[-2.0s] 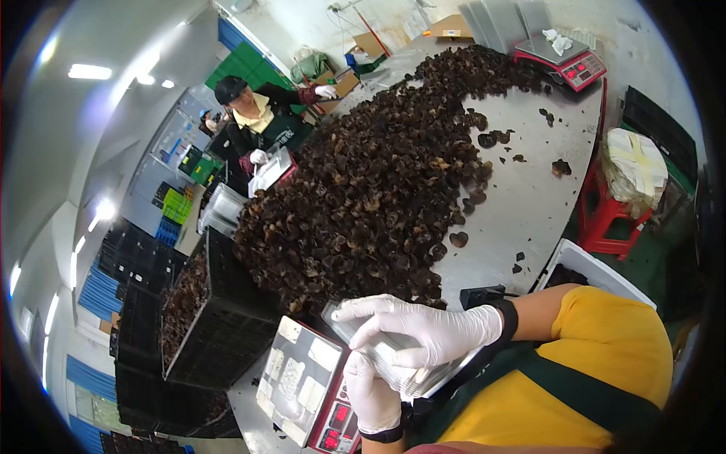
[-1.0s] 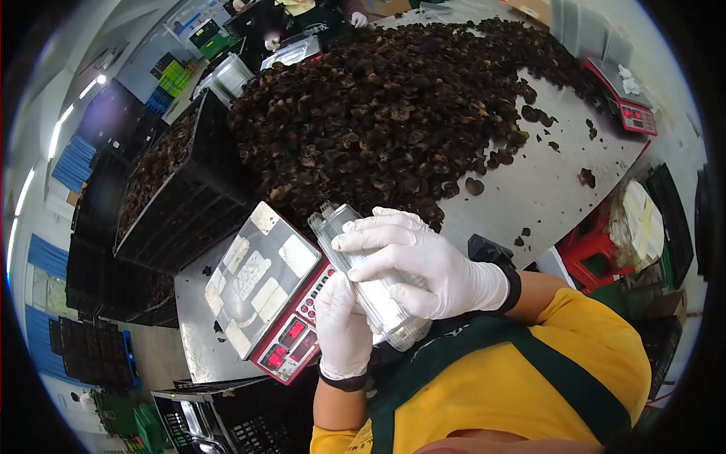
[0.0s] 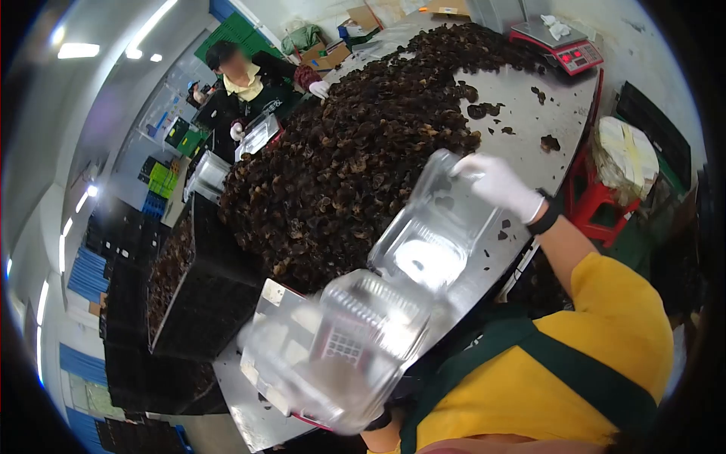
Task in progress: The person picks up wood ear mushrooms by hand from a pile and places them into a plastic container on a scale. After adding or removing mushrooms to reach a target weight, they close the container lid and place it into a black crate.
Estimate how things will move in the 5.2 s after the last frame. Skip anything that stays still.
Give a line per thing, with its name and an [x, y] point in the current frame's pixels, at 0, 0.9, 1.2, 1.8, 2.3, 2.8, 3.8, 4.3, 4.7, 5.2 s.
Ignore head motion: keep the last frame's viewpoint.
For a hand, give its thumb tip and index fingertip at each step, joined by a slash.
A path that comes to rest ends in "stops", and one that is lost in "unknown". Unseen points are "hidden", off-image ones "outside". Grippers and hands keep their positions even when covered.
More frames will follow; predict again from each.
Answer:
clear plastic clamshell container: [338, 346] [400, 294] [395, 298] [397, 295] [394, 292] [349, 304] [354, 271] [369, 275] [298, 357] [253, 351]
clear plastic clamshell container: [437, 227] [453, 170] stops
clear plastic clamshell container: hidden hidden hidden [396, 265] [410, 250] [412, 194] [475, 157] stops
clear plastic clamshell container: hidden hidden hidden hidden hidden hidden hidden [369, 248] [376, 212] [418, 135]
left hand: [347, 368]/[317, 351] [406, 311]/[419, 315] [416, 310]/[429, 315] [417, 301]/[431, 305] [414, 302]/[425, 307] [341, 350]/[352, 343] [356, 292]/[380, 292] [375, 287]/[392, 290] [273, 401]/[279, 396] [197, 372]/[191, 361]
right hand: [476, 187]/[455, 175] [423, 316]/[433, 289] [431, 318]/[443, 301] [437, 278]/[445, 266] [434, 220]/[428, 211] [453, 129]/[446, 125] [386, 304]/[397, 282] [416, 260]/[419, 257] [429, 160]/[432, 166] [473, 100]/[485, 111]

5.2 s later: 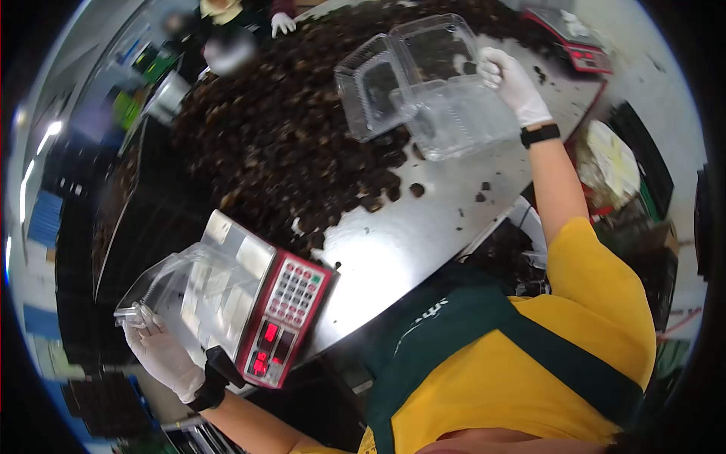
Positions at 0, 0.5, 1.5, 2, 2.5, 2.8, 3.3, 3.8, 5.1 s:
clear plastic clamshell container: [193, 297] [213, 250] [218, 285] stops
clear plastic clamshell container: [408, 74] [437, 88] [446, 90] stops
wood ear mushroom piece: hidden hidden hidden hidden hidden hidden [307, 145] [308, 232] [368, 257]
left hand: [132, 325]/[127, 311] [210, 260]/[198, 242] [267, 303]/[247, 287] [371, 290]/[363, 268] [375, 284]/[371, 265] [376, 286]/[372, 269] [375, 289]/[370, 272] [348, 287]/[323, 265] [367, 257]/[358, 245]
right hand: [483, 52]/[493, 66] [463, 74]/[464, 72] [255, 295]/[259, 290] [255, 101]/[261, 101] [366, 119]/[363, 116] [353, 139]/[356, 135] [313, 137]/[315, 142] [312, 217]/[306, 218] [379, 243]/[377, 237]

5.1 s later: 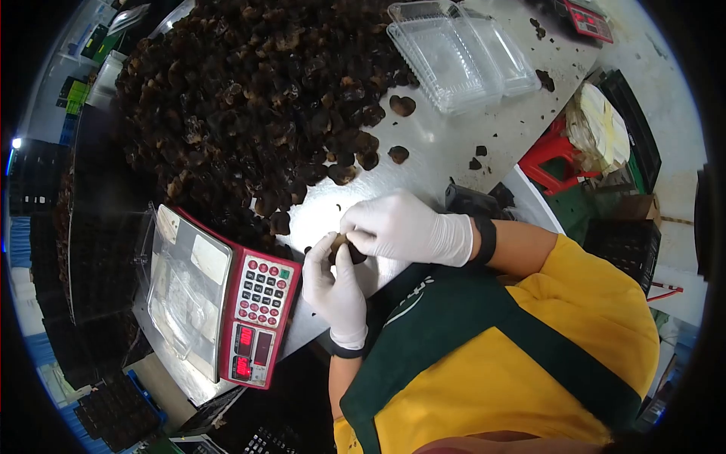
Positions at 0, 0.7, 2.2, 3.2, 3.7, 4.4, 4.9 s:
wood ear mushroom piece: [345, 250] [331, 255] hidden hidden hidden hidden hidden
handful of wood ear mushrooms: hidden hidden hidden hidden [253, 107] [169, 220] [178, 306]
left hand: [343, 249]/[330, 235] [337, 265]/[309, 246] [354, 273]/[353, 261] [354, 272]/[354, 260] [317, 304]/[311, 292] [211, 337]/[188, 325] [217, 336]/[197, 326]
right hand: [357, 232]/[354, 226] [351, 241]/[317, 222] [313, 91]/[313, 89] [222, 176]/[205, 164] [237, 95]/[240, 100] [144, 219]/[148, 224] [147, 318]/[149, 311]

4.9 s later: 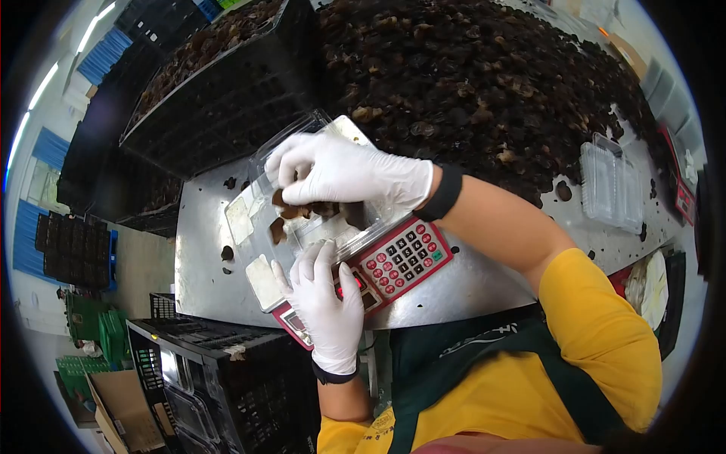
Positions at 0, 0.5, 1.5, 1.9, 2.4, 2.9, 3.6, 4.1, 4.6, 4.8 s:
clear plastic clamshell container: [306, 210] [322, 199] stops
handful of wood ear mushrooms: [312, 212] [327, 214] stops
left hand: [342, 269]/[332, 245] [425, 302]/[438, 286] [469, 303]/[481, 283] [470, 308]/[478, 286] [475, 303]/[484, 288] [481, 289]/[490, 274] [479, 292]/[489, 277] stops
right hand: [288, 195]/[293, 191] [567, 233]/[567, 232] [392, 163]/[379, 151] [349, 180]/[340, 177] [546, 226]/[540, 223] [556, 231]/[554, 195] [507, 131]/[509, 124] [461, 154]/[460, 139] [495, 94]/[487, 99] [494, 88]/[485, 97]

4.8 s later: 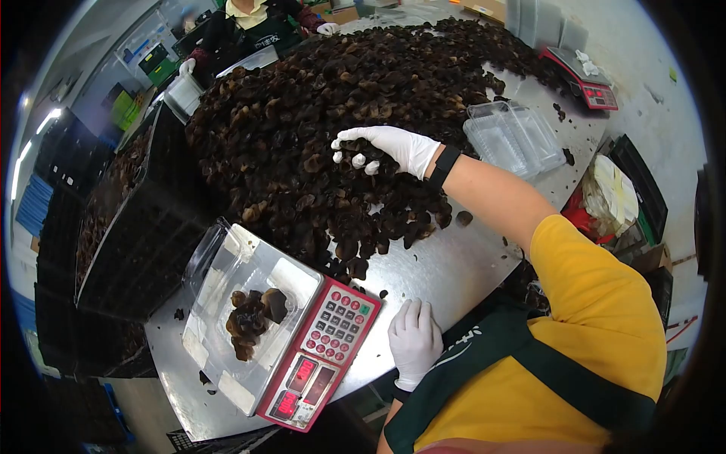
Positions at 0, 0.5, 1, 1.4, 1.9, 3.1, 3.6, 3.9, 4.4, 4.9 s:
handful of wood ear mushrooms: [362, 155] [292, 199] [233, 301] [216, 282] [227, 294] [253, 294] stops
right hand: [340, 135]/[336, 149] [259, 178]/[258, 210] [200, 309]/[200, 312] [215, 282]/[189, 279] [225, 304]/[193, 295] [382, 197]/[375, 196] [535, 247]/[519, 232] [408, 239]/[381, 208] [437, 170]/[429, 165] [437, 153]/[423, 160]

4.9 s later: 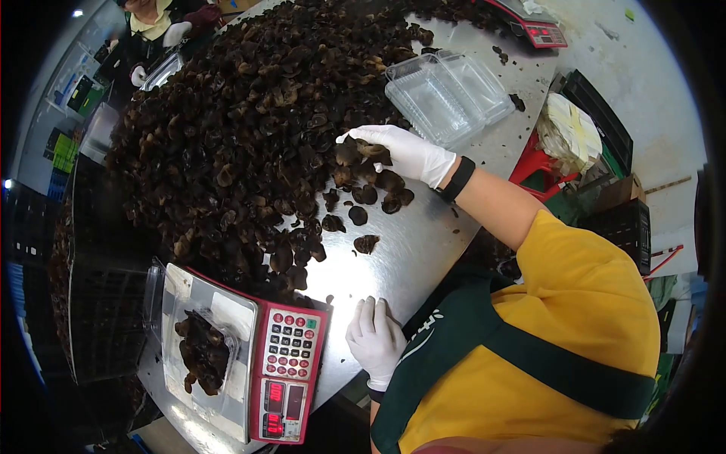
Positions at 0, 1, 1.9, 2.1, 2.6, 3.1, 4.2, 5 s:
wood ear mushroom piece: hidden hidden [345, 161] [450, 176] hidden hidden hidden hidden
handful of wood ear mushrooms: hidden hidden hidden hidden hidden hidden [181, 274] [204, 349]
left hand: [382, 315]/[379, 300] [383, 314]/[381, 302] [380, 318]/[379, 301] [381, 315]/[380, 301] [383, 314]/[381, 299] [387, 317]/[382, 298] [260, 408]/[235, 395] [197, 385]/[174, 368]
right hand: [352, 134]/[339, 144] [324, 170]/[315, 169] [351, 170]/[371, 180] [466, 195]/[466, 195] [399, 212]/[374, 159] [367, 200]/[363, 191] [156, 279]/[167, 284] [155, 277]/[152, 265]

